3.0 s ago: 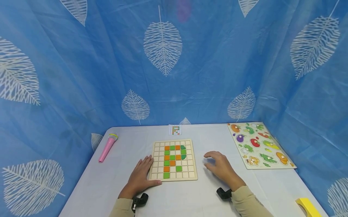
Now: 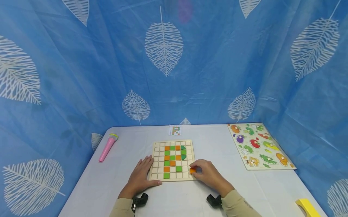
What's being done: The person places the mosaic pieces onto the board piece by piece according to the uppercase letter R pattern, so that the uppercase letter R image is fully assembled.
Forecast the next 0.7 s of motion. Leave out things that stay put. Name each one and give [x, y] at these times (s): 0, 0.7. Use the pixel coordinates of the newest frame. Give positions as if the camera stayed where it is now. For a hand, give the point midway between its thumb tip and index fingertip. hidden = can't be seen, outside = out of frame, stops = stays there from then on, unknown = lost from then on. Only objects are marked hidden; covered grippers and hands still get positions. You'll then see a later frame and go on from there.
orange square mosaic tile: [193, 171] [186, 174]
right hand: [192, 171] [186, 174]

